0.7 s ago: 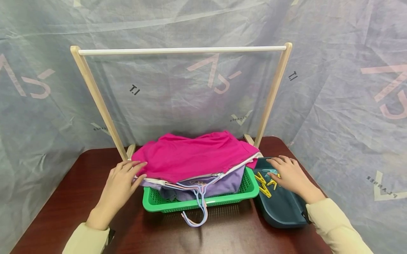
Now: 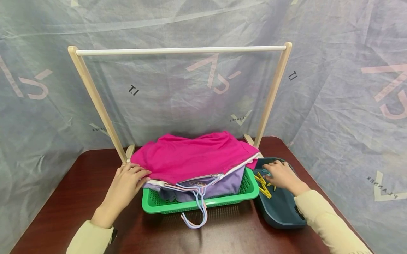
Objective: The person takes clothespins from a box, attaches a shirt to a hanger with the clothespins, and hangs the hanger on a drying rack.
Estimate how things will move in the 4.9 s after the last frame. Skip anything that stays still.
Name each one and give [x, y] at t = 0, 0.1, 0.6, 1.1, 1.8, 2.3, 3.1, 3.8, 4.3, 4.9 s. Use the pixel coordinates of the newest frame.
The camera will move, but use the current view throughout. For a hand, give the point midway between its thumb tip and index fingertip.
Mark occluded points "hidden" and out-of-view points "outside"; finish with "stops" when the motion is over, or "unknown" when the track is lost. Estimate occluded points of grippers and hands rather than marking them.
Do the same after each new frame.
magenta T-shirt on blue hanger: [193, 157] [193, 157] [193, 157] [193, 156] [194, 153] [195, 150] stops
yellow clothespin: [260, 179] [260, 179] [260, 179] [259, 179] [259, 178] [264, 174] [274, 161] [264, 144] [249, 140] [241, 139]
left hand: [150, 177] [150, 177] [151, 174] [150, 172] [148, 164] [147, 160] [147, 155] stops
right hand: [264, 173] [263, 174] [259, 177] [259, 179] [259, 182] [263, 174] [274, 162] [266, 145] [255, 140] [247, 137]

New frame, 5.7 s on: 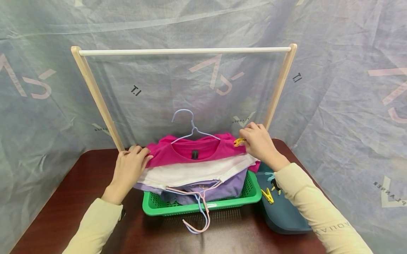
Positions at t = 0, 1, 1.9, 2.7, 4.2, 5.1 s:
right hand: [244, 139] [242, 141] [239, 141] [241, 140] [270, 175] [265, 196]

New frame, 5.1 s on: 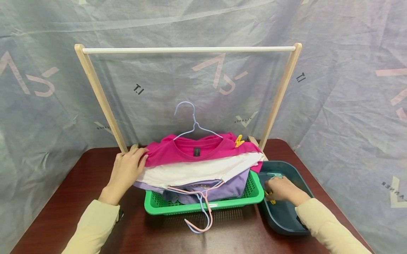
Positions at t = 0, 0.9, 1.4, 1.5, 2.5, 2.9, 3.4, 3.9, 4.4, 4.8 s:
yellow clothespin: [271, 198] [272, 197] [270, 188] [271, 186] [278, 161] [268, 152] [248, 149] [223, 150] [194, 150] [179, 146]
right hand: [268, 198] [269, 195] [270, 189] [271, 189] [278, 163] [268, 154] [249, 151] [223, 150] [194, 148] [179, 145]

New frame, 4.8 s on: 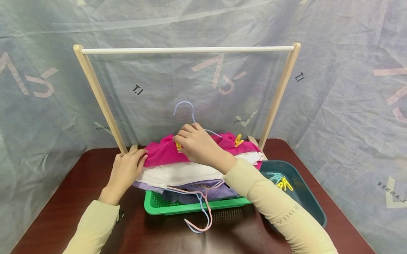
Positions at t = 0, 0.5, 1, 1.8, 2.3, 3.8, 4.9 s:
yellow clothespin: [178, 146] [167, 145] [164, 144] hidden hidden [162, 144] [162, 144]
right hand: [178, 145] [167, 143] [163, 141] [161, 142] [162, 144] [176, 140] [239, 138]

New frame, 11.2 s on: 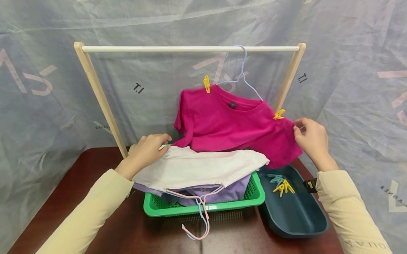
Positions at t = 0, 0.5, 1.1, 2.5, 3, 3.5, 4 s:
white T-shirt on pink hanger: [198, 168] [198, 168] [198, 168] [199, 167] [199, 165] [199, 161] [200, 158]
left hand: [170, 143] [155, 160] [150, 178] [148, 187] [147, 181] [145, 170] [145, 161]
right hand: [297, 125] [300, 140] [292, 169] [279, 187] [279, 189] [278, 193] [274, 194]

